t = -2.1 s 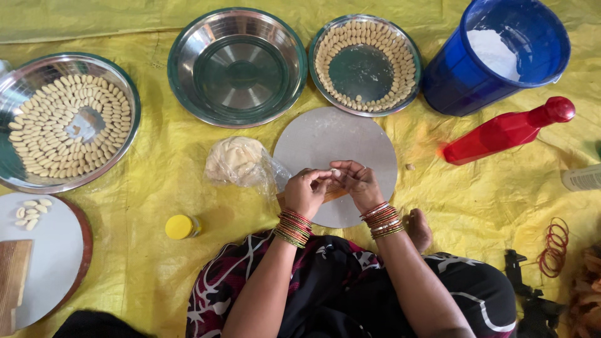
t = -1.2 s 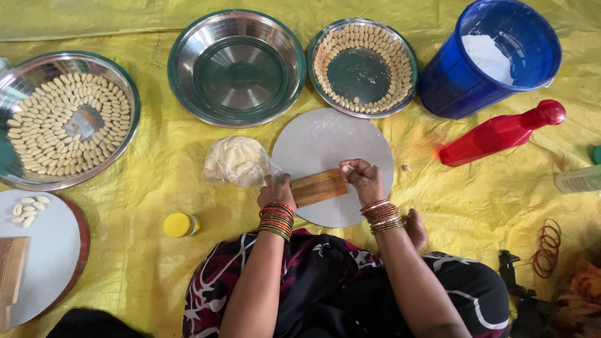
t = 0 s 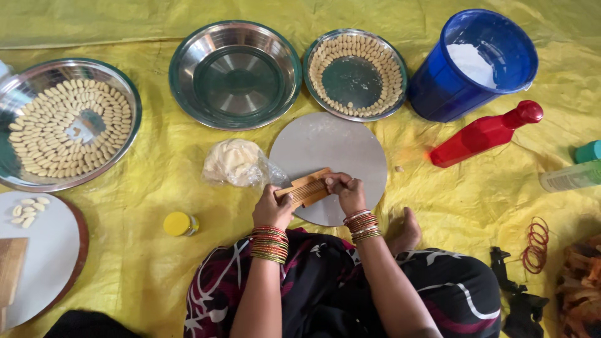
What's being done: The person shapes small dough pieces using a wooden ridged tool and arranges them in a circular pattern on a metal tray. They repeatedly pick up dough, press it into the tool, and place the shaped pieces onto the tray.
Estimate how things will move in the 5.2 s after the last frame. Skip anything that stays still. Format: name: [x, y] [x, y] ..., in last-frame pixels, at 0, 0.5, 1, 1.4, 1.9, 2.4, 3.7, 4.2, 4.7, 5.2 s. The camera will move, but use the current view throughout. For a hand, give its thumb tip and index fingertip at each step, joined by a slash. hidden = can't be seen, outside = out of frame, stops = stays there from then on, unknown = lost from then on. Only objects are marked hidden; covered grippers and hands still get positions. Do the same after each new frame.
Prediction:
small dough piece: [329, 180] [320, 182] [322, 182] [323, 182] [327, 183] [330, 184] [340, 183] [342, 182] [350, 144] [355, 114]
left hand: [290, 195]/[282, 192] [294, 177]/[288, 179] [295, 176]/[288, 167] [294, 178]/[287, 166] [294, 178]/[288, 168] [291, 181]/[286, 170] [291, 178]/[290, 176] [290, 178]/[288, 177] [280, 180]/[270, 172] [282, 176]/[273, 168]
right hand: [329, 181]/[325, 179] [319, 183]/[321, 182] [322, 182]/[324, 180] [323, 182]/[325, 182] [329, 183]/[329, 182] [335, 183]/[336, 183] [342, 180]/[342, 177] [346, 182]/[345, 180] [365, 105]/[362, 106] [358, 109]/[357, 109]

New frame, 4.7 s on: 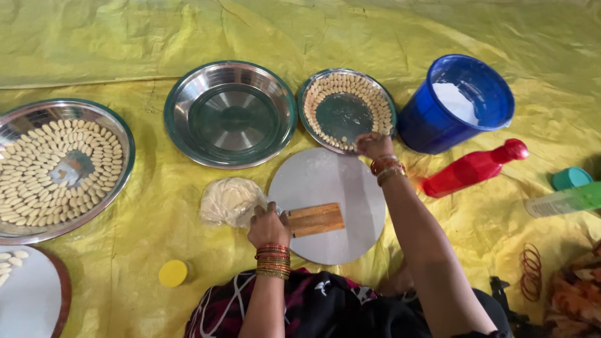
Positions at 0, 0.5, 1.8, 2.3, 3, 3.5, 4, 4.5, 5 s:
ridged wooden paddle: [312, 221] [312, 218] [310, 219] [310, 219] [334, 217] stops
small dough piece: [346, 173] [348, 143] [347, 139] stops
left hand: [284, 214]/[273, 206] [286, 210]/[276, 202] [264, 199]/[245, 189] [249, 212]/[247, 211] [239, 226]/[220, 236] [254, 223]/[248, 224] [240, 224]/[237, 228] [223, 227]/[220, 228] [222, 220]/[220, 220]
right hand: [359, 135]/[356, 136] [350, 137]/[349, 137] [327, 188]/[322, 186] [323, 252]/[322, 250] [319, 230]/[324, 202] [277, 224]/[265, 219] [243, 216]/[233, 199] [245, 203]/[231, 193] [235, 211]/[221, 195]

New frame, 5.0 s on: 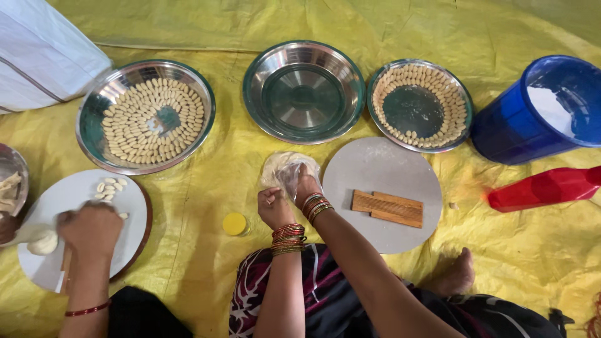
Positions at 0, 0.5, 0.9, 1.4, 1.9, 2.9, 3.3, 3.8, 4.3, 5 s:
plastic bag of dough: [290, 174] [290, 172] [290, 171] [290, 168] [290, 168] [295, 173] [300, 179] [300, 174] [314, 188] [314, 188]
palm-sized dough lump: hidden hidden hidden hidden hidden [424, 206] [425, 217] [426, 223] [406, 200] hidden
left hand: [279, 190]/[278, 190] [311, 199]/[279, 168] [300, 188]/[283, 160] [305, 187]/[289, 160] [303, 188]/[287, 166] [310, 180]/[290, 165] [302, 178]/[305, 165] [309, 179]/[311, 172] [340, 183]/[331, 173] [366, 206]/[375, 200]
right hand: [290, 186]/[280, 169] [288, 171]/[289, 160] [292, 182]/[292, 165] [305, 174]/[300, 162] [291, 177]/[300, 175] [446, 211]/[437, 198] [439, 200]/[427, 200] [437, 198]/[434, 198] [445, 193]/[413, 186] [385, 202]/[388, 179]

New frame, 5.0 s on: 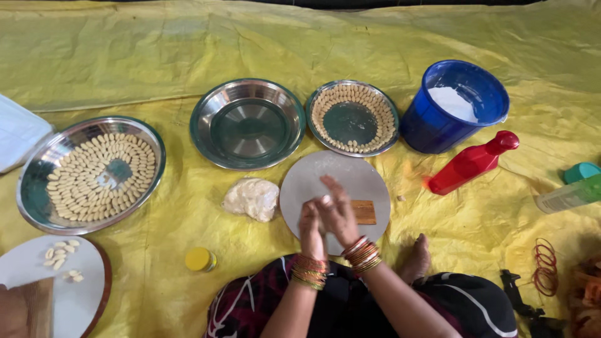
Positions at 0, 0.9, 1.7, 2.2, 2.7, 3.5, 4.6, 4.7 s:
palm-sized dough lump: hidden hidden [302, 233] [299, 216] hidden hidden [309, 218] [299, 233]
left hand: [312, 206]/[321, 200] [283, 201]/[316, 186] [267, 210]/[296, 192] [272, 206]/[298, 190] [288, 207]/[316, 187] [275, 216]/[300, 195] [273, 205]/[308, 188] [268, 206]/[296, 185]
right hand: [325, 198]/[327, 179] [314, 204]/[317, 186] [310, 233]/[299, 210] [287, 191]/[295, 173] [287, 210]/[300, 188] [277, 211]/[291, 193] [312, 214]/[315, 187] [302, 239]/[306, 208]

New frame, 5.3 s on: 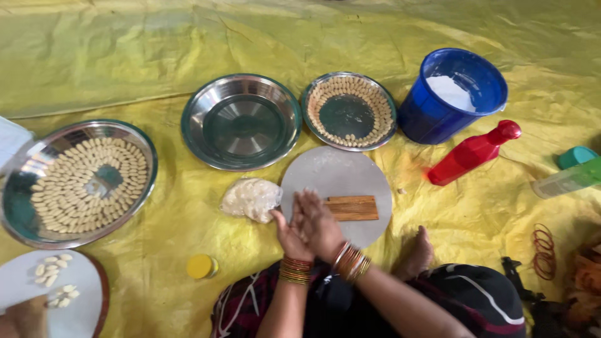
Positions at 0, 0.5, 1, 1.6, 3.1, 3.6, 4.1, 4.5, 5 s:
ridged wooden paddle: [349, 207] [349, 207] [349, 207] [349, 207] [349, 207] [349, 207] [349, 207] [321, 210] [317, 215]
palm-sized dough lump: [298, 229] [306, 221] hidden hidden [304, 225] [293, 231] [285, 225] [288, 230] hidden
left hand: [271, 207]/[303, 188] [283, 206]/[310, 192] [278, 209]/[309, 188] [327, 220]/[335, 220] [313, 210]/[306, 194] [292, 206]/[298, 207] [306, 218]/[297, 220] [306, 232]/[292, 216] [295, 207]/[284, 212]
right hand: [303, 224]/[302, 192] [291, 194]/[292, 168] [277, 217]/[282, 193] [323, 216]/[319, 201] [317, 215]/[312, 212] [344, 200]/[336, 196] [335, 202]/[331, 203] [333, 209]/[329, 207] [336, 205]/[333, 202]

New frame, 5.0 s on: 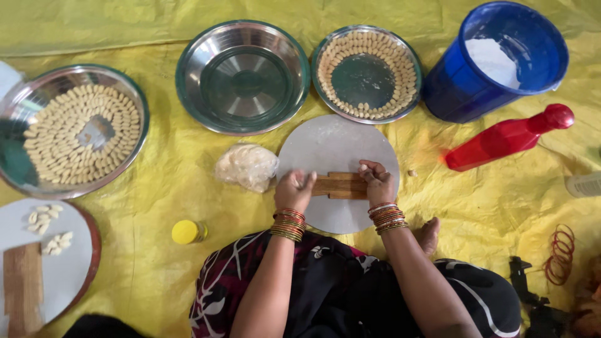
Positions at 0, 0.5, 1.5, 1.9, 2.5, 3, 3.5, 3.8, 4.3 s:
ridged wooden paddle: [337, 185] [331, 192] [325, 202] [321, 194] [321, 191] stops
palm-sized dough lump: hidden hidden [298, 204] [287, 205] [288, 206] [288, 206] [288, 206] [287, 206] [282, 202]
small dough piece: [363, 167] [360, 167] [364, 166] [347, 174] [331, 186] [335, 184] [338, 183] [339, 182] [336, 178]
left hand: [316, 166]/[305, 168] [318, 188]/[292, 170] [314, 194]/[312, 199] [303, 192]/[299, 204] [304, 192]/[298, 204] [303, 193]/[298, 204] [302, 193]/[297, 203] [302, 192]/[296, 203] [297, 188]/[291, 197]
right hand: [363, 167]/[361, 163] [361, 167]/[356, 162] [365, 167]/[363, 163] [348, 173]/[345, 173] [330, 186]/[332, 181] [335, 184]/[337, 180] [342, 183]/[342, 181] [344, 182]/[345, 181] [336, 180]/[337, 171]

